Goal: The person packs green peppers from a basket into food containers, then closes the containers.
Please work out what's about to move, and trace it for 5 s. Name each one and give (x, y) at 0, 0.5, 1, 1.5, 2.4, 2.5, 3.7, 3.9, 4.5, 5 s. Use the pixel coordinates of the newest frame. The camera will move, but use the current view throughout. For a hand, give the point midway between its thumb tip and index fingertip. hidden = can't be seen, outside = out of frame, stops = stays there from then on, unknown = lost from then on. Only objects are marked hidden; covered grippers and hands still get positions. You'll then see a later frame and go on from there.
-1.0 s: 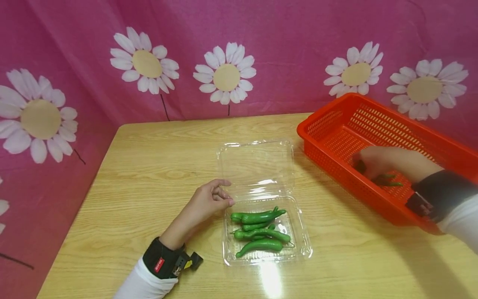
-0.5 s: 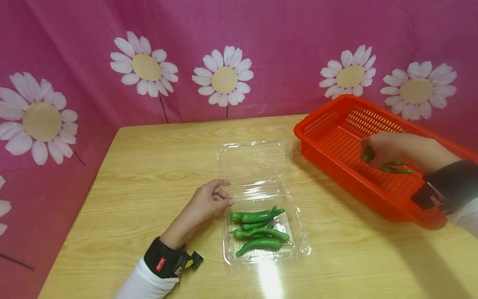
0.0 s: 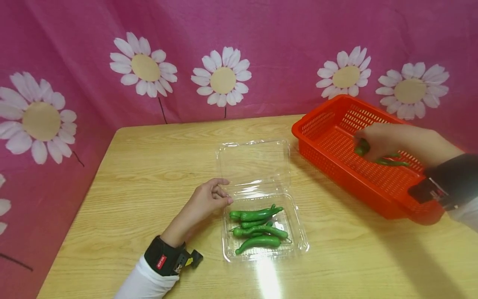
bunch of green peppers: (360, 160) (341, 160) (278, 187) (257, 209) (250, 227) (250, 227) (256, 221) stops

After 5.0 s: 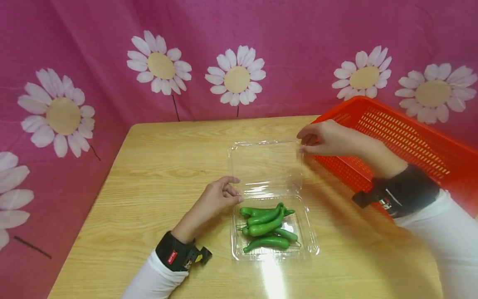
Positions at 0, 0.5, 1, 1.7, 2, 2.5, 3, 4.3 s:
clear plastic clamshell container: (270, 198) (270, 198) (268, 198) (270, 198) (270, 198) (273, 206) (272, 221) (266, 211)
left hand: (245, 189) (244, 188) (237, 176) (237, 144) (239, 145) (241, 164) (242, 211) (234, 221)
right hand: (301, 147) (293, 145) (291, 145) (293, 146) (293, 145) (303, 161) (313, 206) (306, 211)

